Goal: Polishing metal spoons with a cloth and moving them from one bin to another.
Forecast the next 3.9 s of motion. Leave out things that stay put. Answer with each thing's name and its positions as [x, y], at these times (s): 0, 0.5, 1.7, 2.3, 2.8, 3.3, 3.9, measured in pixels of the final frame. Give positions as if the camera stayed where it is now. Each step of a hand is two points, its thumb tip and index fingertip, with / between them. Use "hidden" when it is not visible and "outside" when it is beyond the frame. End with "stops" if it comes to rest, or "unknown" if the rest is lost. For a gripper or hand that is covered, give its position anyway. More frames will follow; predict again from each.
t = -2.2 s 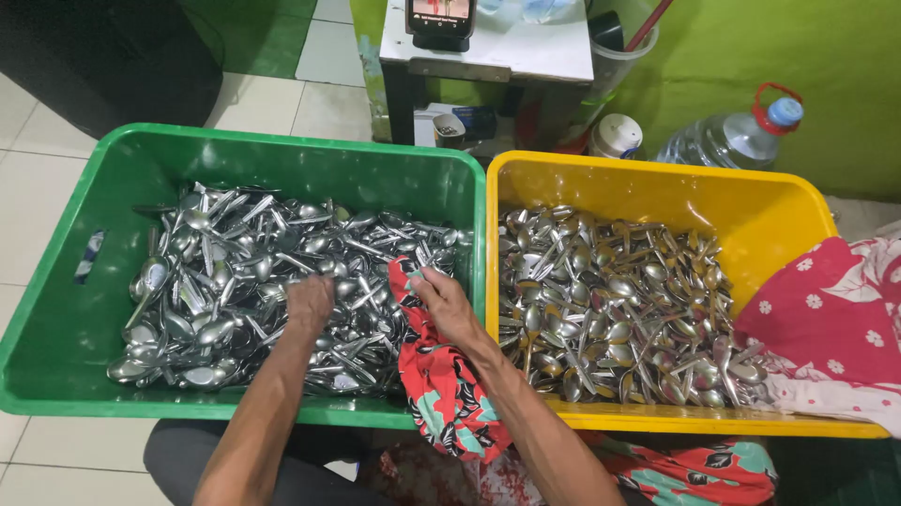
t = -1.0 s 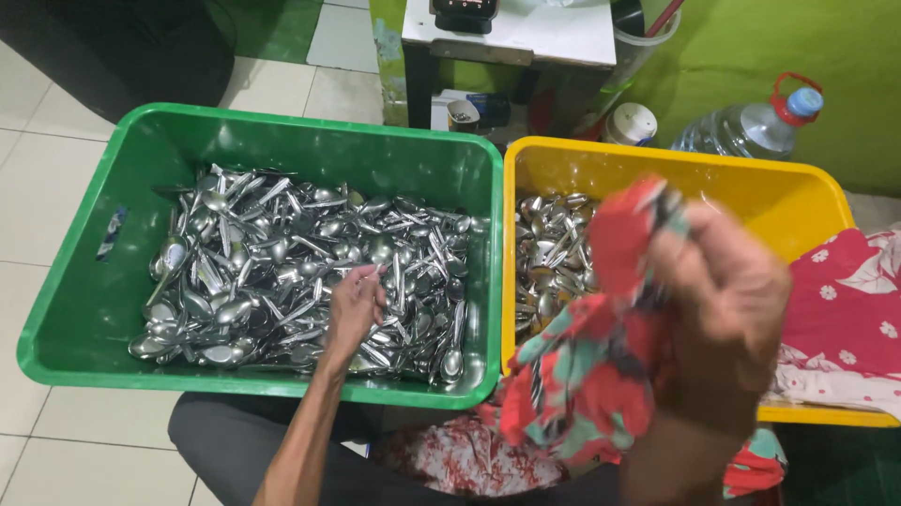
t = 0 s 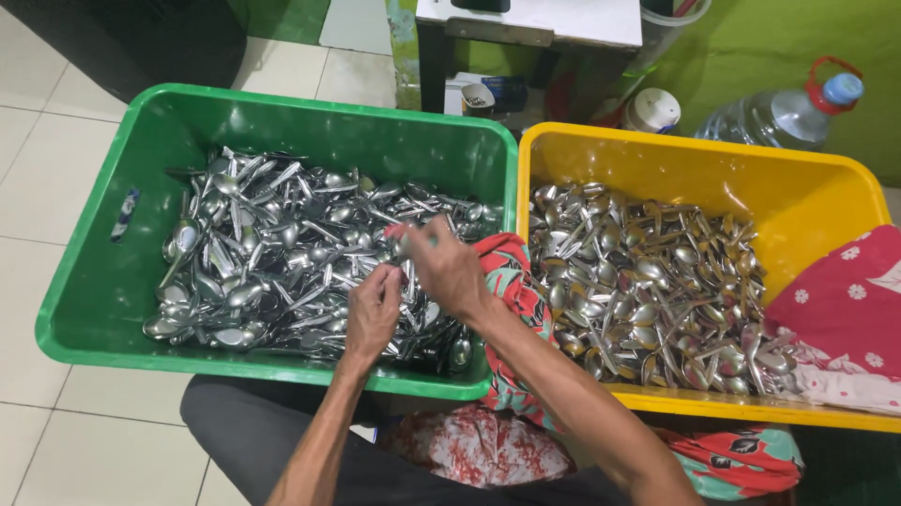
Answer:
red and teal floral cloth: [512, 309] [517, 308] [517, 303] [515, 302] [475, 314] [494, 328] [486, 332]
metal spoon: [398, 261] [409, 258] [405, 258] [382, 245] [408, 236] [424, 236] hidden
left hand: [394, 274]/[405, 286] [404, 275]/[412, 285] [400, 273]/[410, 286] [386, 270]/[399, 275] [410, 253]/[422, 275] [417, 254]/[410, 265] [426, 266]/[431, 283]
right hand: [405, 238]/[397, 229] [432, 221]/[431, 211] [423, 231]/[424, 232] [444, 216]/[447, 226] [458, 213]/[434, 222] [431, 245]/[438, 225] [431, 232]/[435, 245]

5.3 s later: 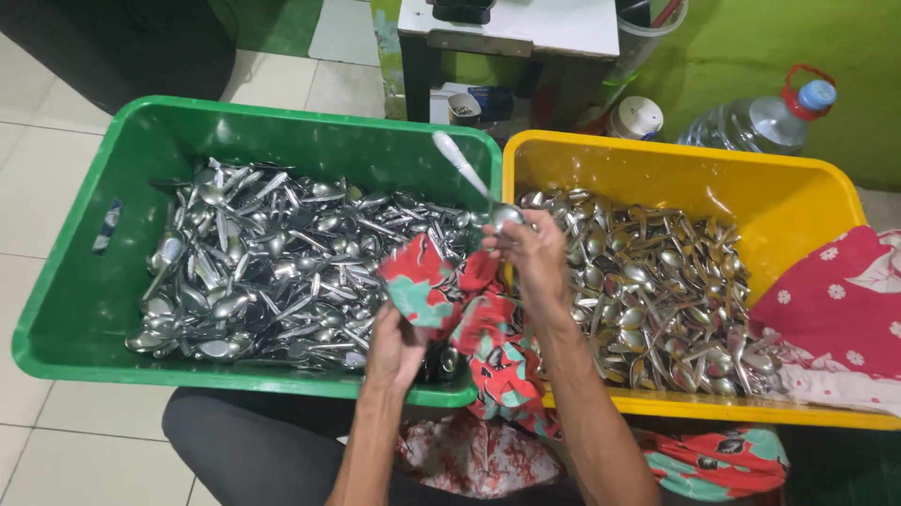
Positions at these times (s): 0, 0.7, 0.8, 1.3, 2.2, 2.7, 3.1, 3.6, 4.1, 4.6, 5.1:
red and teal floral cloth: [472, 323] [471, 328] [471, 329] [484, 328] [481, 345] [464, 328] [500, 322] [498, 321] [424, 309] [462, 312] [485, 307]
metal spoon: [479, 186] [468, 267] [471, 270] [497, 290] [398, 239] [385, 248] [412, 269] [391, 278] [609, 242] hidden hidden
left hand: [409, 297]/[412, 286] [427, 254]/[431, 266] [424, 255]/[431, 265] [437, 265]/[442, 278] [418, 268]/[441, 287] [371, 267]/[398, 278] [397, 280]/[421, 293] [381, 295]/[397, 296] [541, 305]/[536, 257] [446, 307]/[431, 289] [411, 314]/[425, 297]
right hand: [506, 222]/[516, 213] [461, 275]/[458, 266] [471, 272]/[468, 267] [517, 294]/[513, 287] [436, 283]/[424, 240] [442, 245]/[438, 220] [427, 235]/[431, 227] [405, 235]/[399, 226] [394, 269]/[407, 259] [458, 205]/[438, 213] [498, 200]/[489, 203]

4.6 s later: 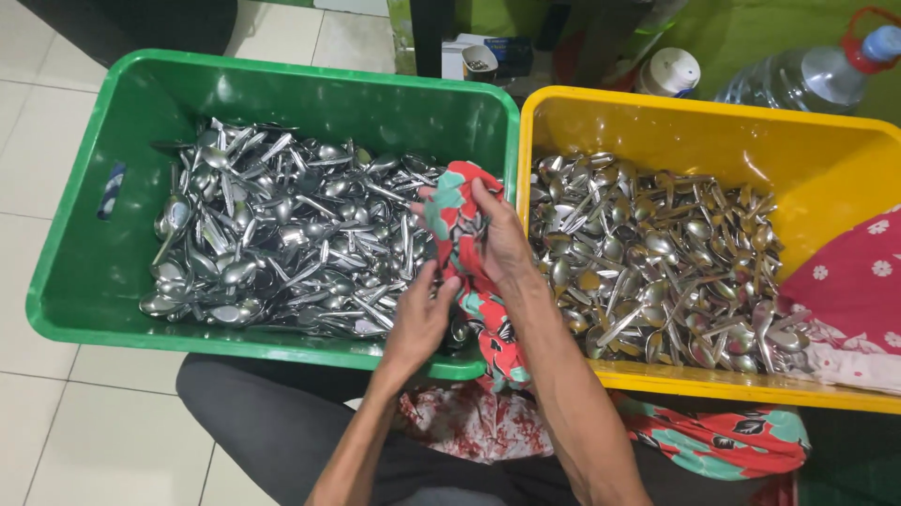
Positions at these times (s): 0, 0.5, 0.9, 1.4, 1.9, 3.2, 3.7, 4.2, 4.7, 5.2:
red and teal floral cloth: [476, 288] [500, 282] [501, 271] [488, 276] [478, 283] [464, 305] [482, 309] stops
metal spoon: hidden hidden hidden hidden [342, 230] [371, 229] [379, 226] [420, 171] [424, 169] [388, 191]
left hand: [460, 283]/[444, 263] [423, 289]/[438, 271] [398, 267]/[397, 261] [354, 206]/[359, 195] [340, 231]/[342, 241] [349, 216]/[355, 220] [362, 213]/[361, 217] [421, 240]/[430, 254] [439, 265]/[441, 278] [388, 207]/[411, 217]
right hand: [474, 174]/[453, 183] [517, 169]/[507, 172] [515, 164]/[515, 171] [494, 174]/[491, 164] [469, 183]/[464, 174] [405, 226]/[394, 213] [396, 252]/[395, 239] [428, 206]/[431, 190] [432, 205]/[437, 190] [411, 225]/[412, 207]

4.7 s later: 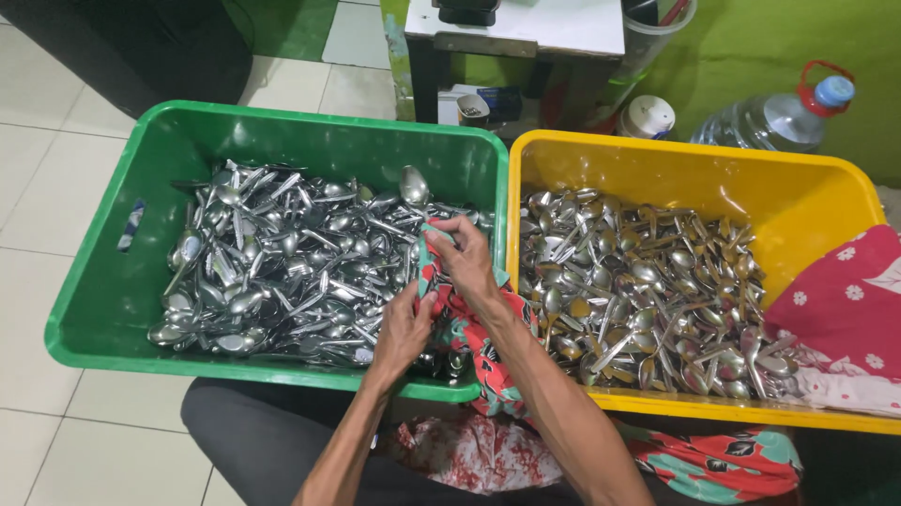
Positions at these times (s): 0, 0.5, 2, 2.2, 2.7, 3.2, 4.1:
red and teal floral cloth: [472, 335] [475, 337] [500, 325] [501, 325] [501, 322] [498, 325] [467, 328]
metal spoon: [420, 205] [386, 225] [391, 256] [377, 260] [387, 273] [400, 279] [399, 265]
left hand: [434, 294]/[436, 307] [386, 240]/[408, 250] [377, 283]/[401, 287] [374, 284]/[390, 284] [386, 285]/[402, 293] [388, 299]/[399, 301] [397, 290]/[413, 296]
right hand: [428, 238]/[432, 225] [408, 257]/[408, 240] [418, 235]/[422, 225] [413, 241]/[412, 228] [396, 264]/[388, 251] [410, 242]/[407, 234] [447, 227]/[440, 229]

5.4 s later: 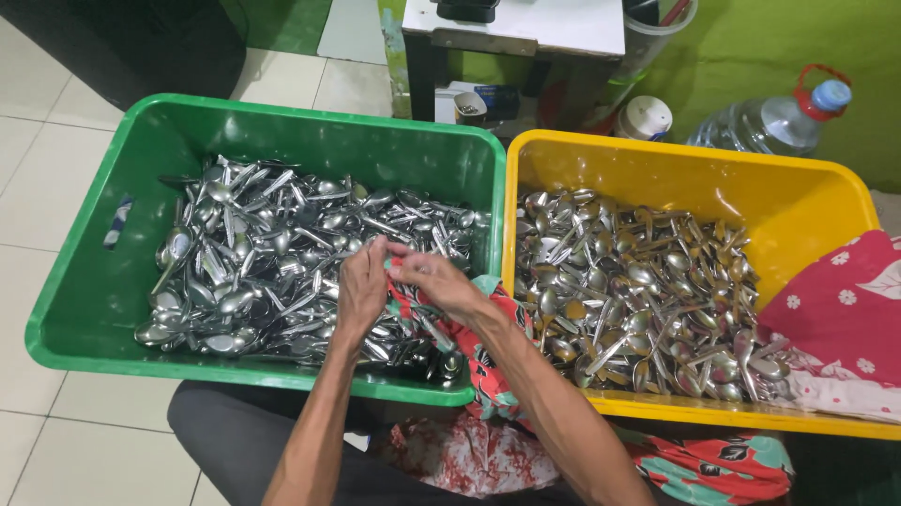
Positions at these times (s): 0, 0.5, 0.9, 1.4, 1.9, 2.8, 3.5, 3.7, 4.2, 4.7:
red and teal floral cloth: [472, 344] [475, 350] [481, 343] [493, 328] [489, 331] [430, 303] [479, 275] [460, 289] [414, 297] [475, 246]
metal spoon: hidden [363, 248] [368, 228] [373, 250] [385, 270] [620, 269] hidden hidden hidden hidden
left hand: [380, 242]/[406, 254] [338, 216]/[366, 238] [380, 243]/[404, 243] [364, 263]/[388, 272] [374, 290]/[390, 296] [553, 275]/[549, 231] [382, 273]/[419, 276] [342, 259]/[395, 272] [327, 194]/[380, 234] [422, 114]/[466, 101]
right hand: [386, 273]/[401, 286] [387, 278]/[393, 292] [391, 272]/[399, 289] [407, 252]/[410, 238] [432, 222]/[429, 223] [413, 252]/[414, 251] [519, 163]/[510, 182] [525, 172]/[528, 174] [448, 290]/[439, 263] [485, 272]/[442, 267]

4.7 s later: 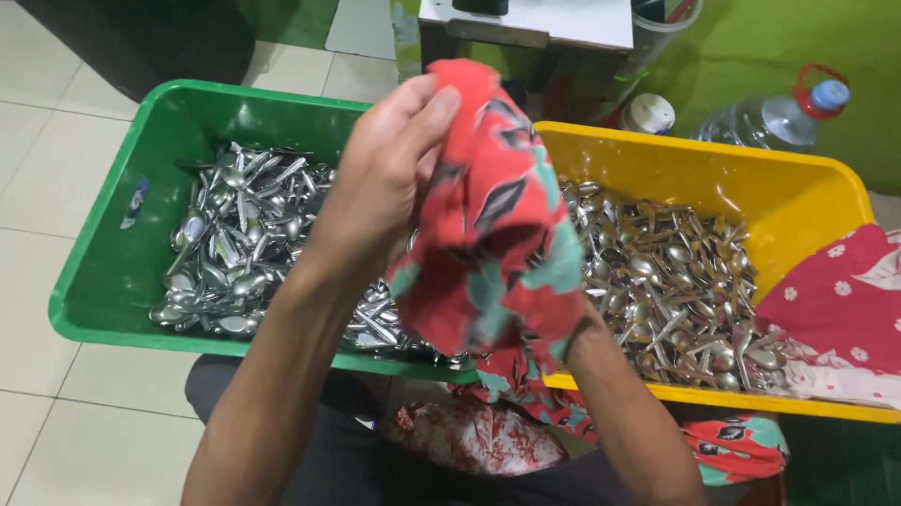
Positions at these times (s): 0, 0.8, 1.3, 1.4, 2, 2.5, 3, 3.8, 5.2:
red and teal floral cloth: [490, 232] [534, 288] [489, 314] [516, 306] [644, 374] [500, 297] [492, 297] [500, 312] [514, 303]
left hand: [453, 99]/[491, 90] [446, 238]/[459, 260] [471, 233]/[494, 257] [513, 241]/[539, 248] [604, 412]/[570, 427] [453, 354]/[453, 336] [380, 292]/[381, 293] [339, 311]/[335, 314] [390, 268]/[408, 279]
right hand: [495, 260]/[454, 255] [658, 234]/[633, 223] [605, 224]/[578, 201] [598, 346]/[520, 212] [789, 255]/[702, 234] [494, 183]/[478, 180] [485, 179]/[471, 198] [462, 192]/[458, 207] [420, 228]/[411, 220]

